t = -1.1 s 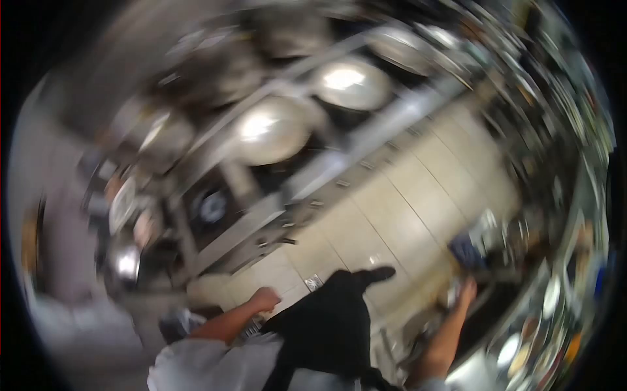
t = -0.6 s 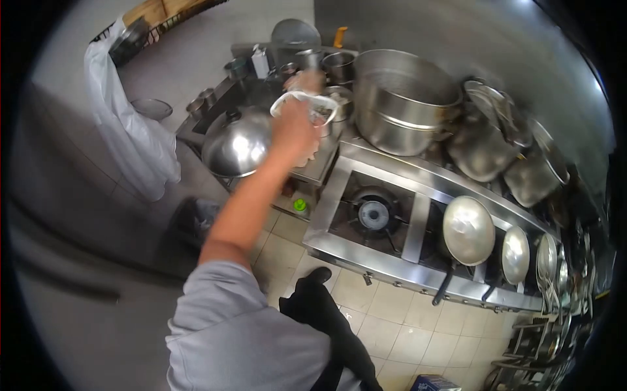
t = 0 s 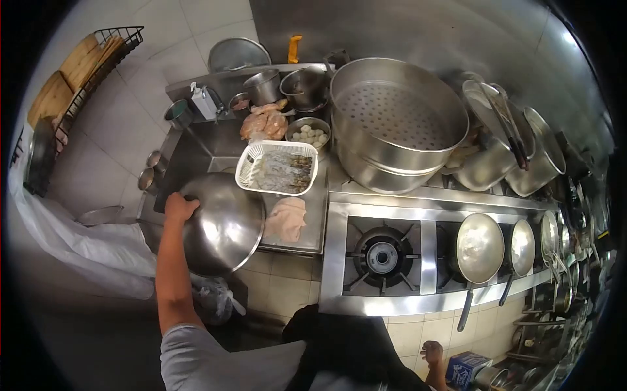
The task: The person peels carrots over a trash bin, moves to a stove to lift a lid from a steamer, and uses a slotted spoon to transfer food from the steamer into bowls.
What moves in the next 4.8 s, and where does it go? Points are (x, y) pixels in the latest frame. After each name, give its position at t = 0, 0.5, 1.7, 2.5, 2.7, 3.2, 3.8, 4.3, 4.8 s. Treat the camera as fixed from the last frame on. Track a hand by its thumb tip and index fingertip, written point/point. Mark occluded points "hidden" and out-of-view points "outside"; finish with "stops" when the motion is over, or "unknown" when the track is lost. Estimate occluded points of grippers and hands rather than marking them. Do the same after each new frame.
domed steel steamer lid: (217, 223) (177, 200) (394, 97) hidden hidden hidden hidden hidden hidden
left hand: (196, 199)/(182, 197) (142, 163)/(132, 168) (424, 42)/(406, 39) unknown
right hand: (426, 341)/(425, 342) (410, 360)/(406, 362) outside unknown

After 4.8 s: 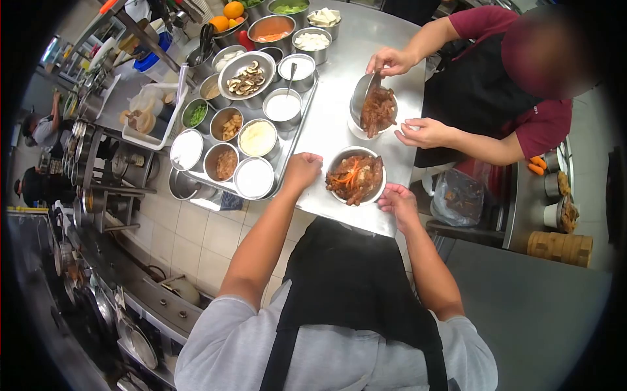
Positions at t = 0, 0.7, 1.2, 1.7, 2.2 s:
metal bowl of braised meat with carrot strips: (356, 177) (355, 177) (358, 183) (382, 95) (375, 91)
left hand: (319, 160)/(321, 159) (327, 163)/(327, 163) (326, 178)/(323, 176) (345, 94)/(342, 94) (344, 96)/(343, 95)
right hand: (387, 187)/(384, 185) (384, 184)/(385, 182) (386, 180)/(385, 179) (413, 92)/(412, 90) (401, 80)/(400, 79)

